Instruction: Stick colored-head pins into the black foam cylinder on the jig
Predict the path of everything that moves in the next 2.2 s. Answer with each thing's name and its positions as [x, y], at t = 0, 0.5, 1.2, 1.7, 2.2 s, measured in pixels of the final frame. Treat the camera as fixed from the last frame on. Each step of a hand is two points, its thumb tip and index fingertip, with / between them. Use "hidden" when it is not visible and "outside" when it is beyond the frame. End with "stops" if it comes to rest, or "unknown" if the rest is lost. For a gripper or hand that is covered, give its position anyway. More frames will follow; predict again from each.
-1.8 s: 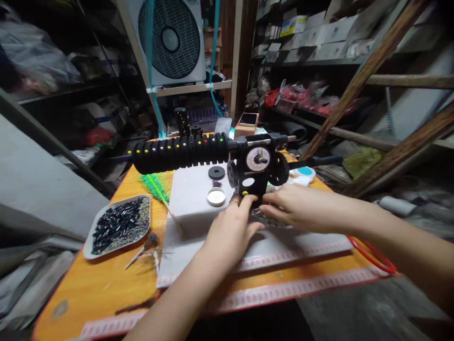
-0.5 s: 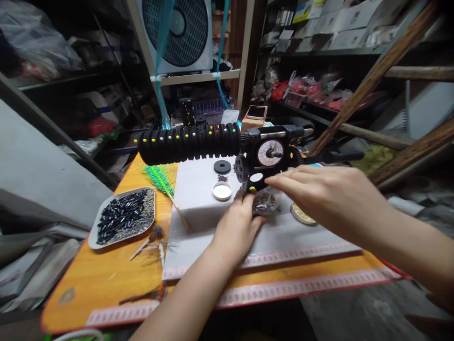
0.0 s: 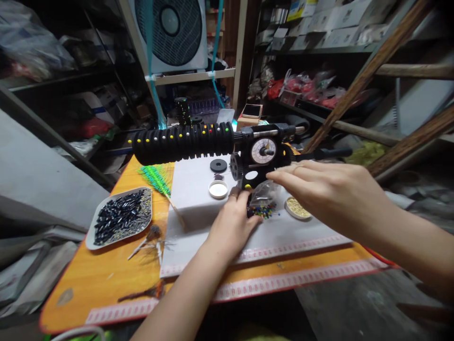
small clear plastic bag: [265, 194] [268, 194] [259, 204] [270, 198] [265, 194]
left hand: [259, 216]/[254, 191] [242, 220]/[240, 216] [239, 205]/[239, 213] [252, 207]/[247, 193] [247, 203]/[253, 203]
right hand: [297, 179]/[275, 180] [297, 183]/[288, 176] [282, 207]/[277, 193] [299, 186]/[278, 175] [283, 186]/[277, 183]

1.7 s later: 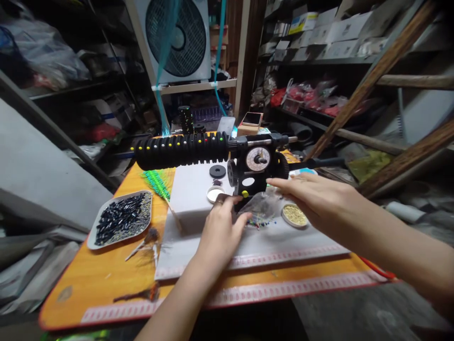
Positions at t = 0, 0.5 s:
left hand: [247, 213]/[243, 199] [242, 208]/[248, 209]
right hand: [291, 193]/[271, 182] [276, 193]/[270, 190]

